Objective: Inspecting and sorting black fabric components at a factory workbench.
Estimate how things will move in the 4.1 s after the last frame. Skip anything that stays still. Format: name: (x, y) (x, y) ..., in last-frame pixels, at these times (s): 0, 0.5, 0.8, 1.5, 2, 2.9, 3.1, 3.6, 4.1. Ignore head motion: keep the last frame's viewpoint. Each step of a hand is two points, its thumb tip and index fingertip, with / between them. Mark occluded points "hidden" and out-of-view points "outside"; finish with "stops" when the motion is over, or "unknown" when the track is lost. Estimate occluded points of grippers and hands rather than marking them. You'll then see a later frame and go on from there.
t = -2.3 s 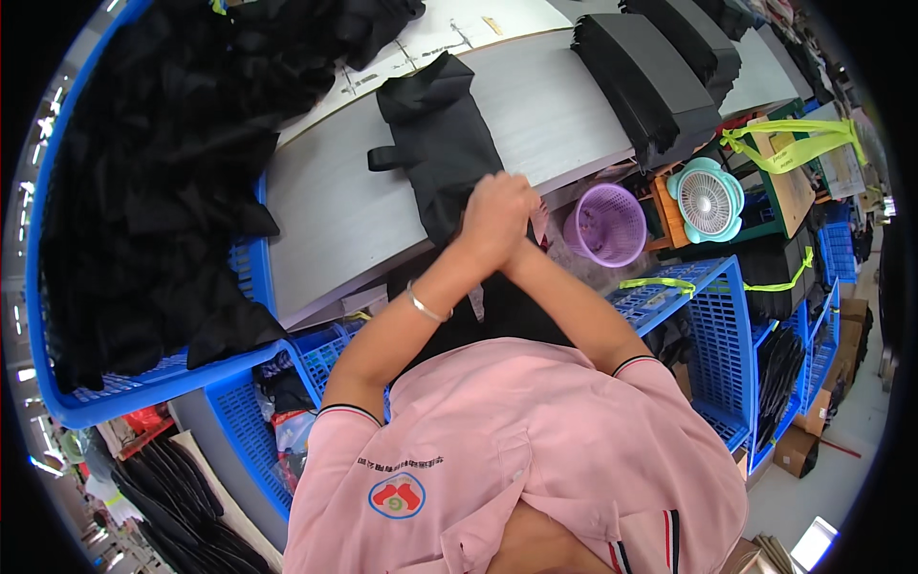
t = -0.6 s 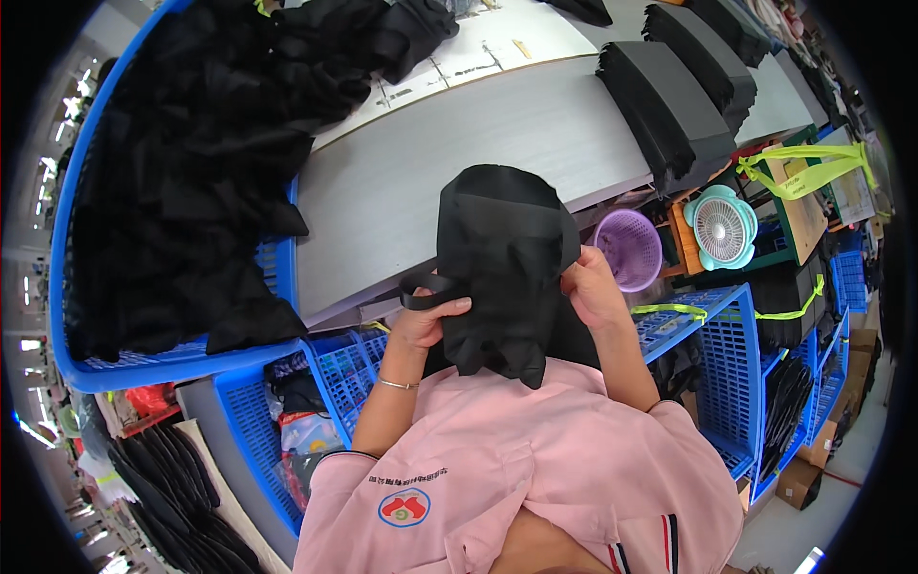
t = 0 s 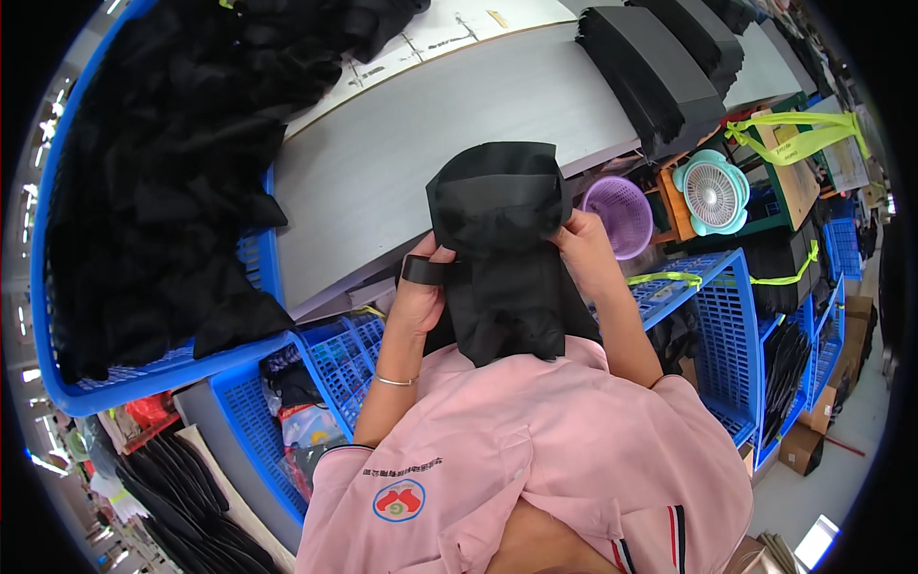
black fabric pouch with strap loop: (499, 247) (490, 248) (482, 251) (611, 284) (731, 357) hidden hidden hidden hidden
black fabric pouch: hidden hidden hidden hidden hidden (290, 114) (397, 168) (421, 161) (450, 157)
left hand: (449, 245)/(459, 221) (459, 246)/(462, 225) (444, 258)/(455, 232) (492, 261)/(506, 254) (455, 258)/(460, 250) (325, 167)/(315, 153) (424, 227)/(422, 227) (469, 226)/(406, 199) (465, 206)/(455, 181)
right hand: (532, 224)/(522, 214) (524, 222)/(522, 206) (527, 232)/(530, 210) (637, 287)/(639, 281) (733, 366)/(735, 386) (505, 220)/(500, 192) (463, 197)/(459, 171) (476, 194)/(473, 192) (499, 242)/(496, 247)

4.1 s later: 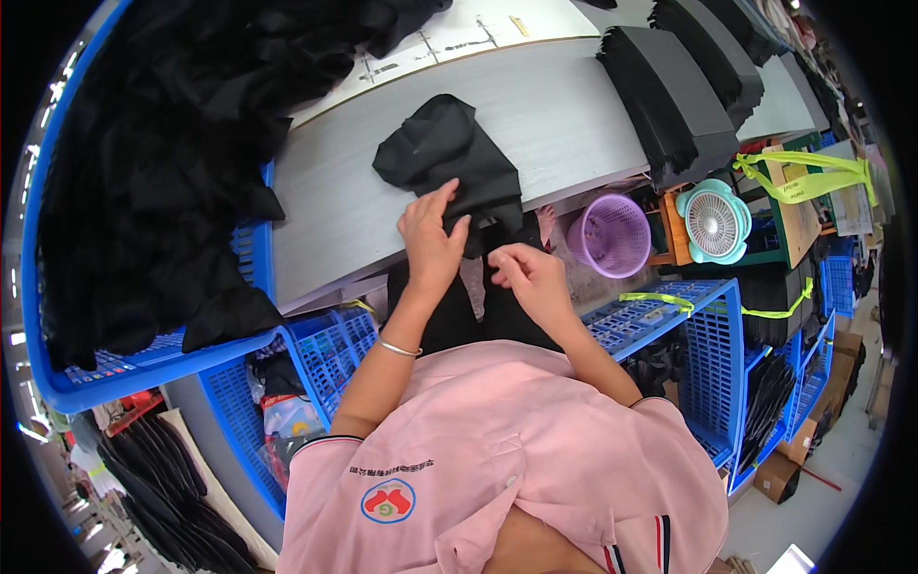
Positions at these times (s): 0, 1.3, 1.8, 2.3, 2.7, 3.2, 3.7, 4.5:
black fabric pouch: (456, 165) (527, 259) (545, 185) (464, 257) (527, 198) (412, 206) (452, 220) (524, 299)
left hand: (466, 216)/(459, 190) (461, 200)/(459, 193) (554, 278)/(547, 254) (377, 126)/(389, 131) (496, 274)/(493, 233) (354, 139)/(373, 133) (429, 166)/(431, 169) (480, 265)/(511, 264)
right hand: (497, 257)/(493, 261) (471, 171)/(470, 156) (510, 121)/(508, 118) (437, 243)/(435, 224) (504, 167)/(510, 163) (439, 299)/(446, 294) (473, 201)/(501, 160) (472, 209)/(463, 217)

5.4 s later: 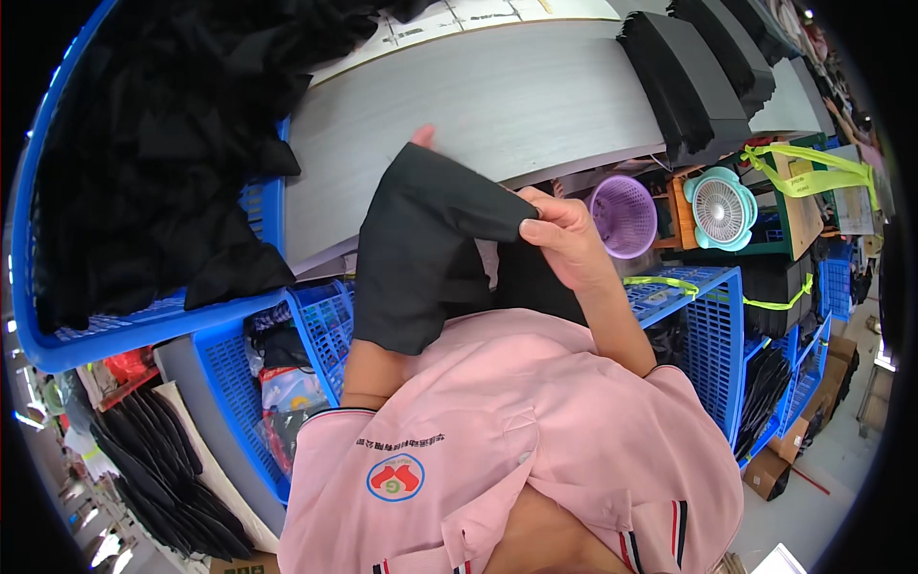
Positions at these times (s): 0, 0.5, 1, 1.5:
black fabric pouch: (423, 237) (451, 221) (375, 192) (409, 198)
left hand: (462, 164)/(455, 137) (449, 224)/(463, 196) (378, 181)/(385, 154) (406, 222)/(415, 191)
right hand: (504, 225)/(491, 218) (524, 189)/(522, 160) (558, 224)/(558, 239) (488, 204)/(494, 198)

